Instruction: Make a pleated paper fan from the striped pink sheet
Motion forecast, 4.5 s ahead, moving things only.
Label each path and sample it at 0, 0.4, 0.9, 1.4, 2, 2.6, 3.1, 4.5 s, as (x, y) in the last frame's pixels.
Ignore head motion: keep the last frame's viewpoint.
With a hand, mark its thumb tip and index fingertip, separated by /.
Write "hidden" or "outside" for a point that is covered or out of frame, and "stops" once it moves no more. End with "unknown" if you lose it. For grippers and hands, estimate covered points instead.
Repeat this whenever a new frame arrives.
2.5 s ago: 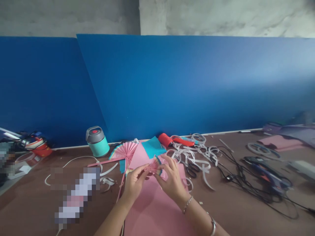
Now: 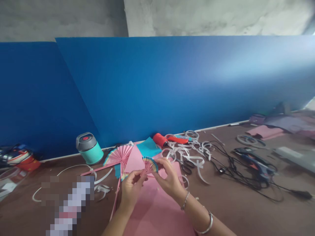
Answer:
small pleated pink paper fan with striped edge: (150, 166) (149, 165) (153, 167) (151, 167) (151, 166) (157, 172) (157, 169) (155, 170)
left hand: (145, 174)/(144, 172) (145, 174)/(144, 173) (151, 175)/(148, 176) (151, 175)/(148, 167) (148, 175)/(149, 169) (154, 177)/(156, 173) (154, 177)/(155, 173) (152, 177)/(154, 188)
right hand: (155, 170)/(153, 162) (154, 170)/(156, 159) (151, 176)/(152, 159) (154, 172)/(152, 162) (153, 171)/(152, 162) (152, 184)/(149, 169) (155, 175)/(154, 172) (154, 174)/(152, 172)

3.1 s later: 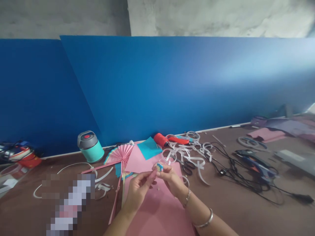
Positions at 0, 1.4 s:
left hand: (155, 177)/(156, 173) (153, 177)/(154, 188)

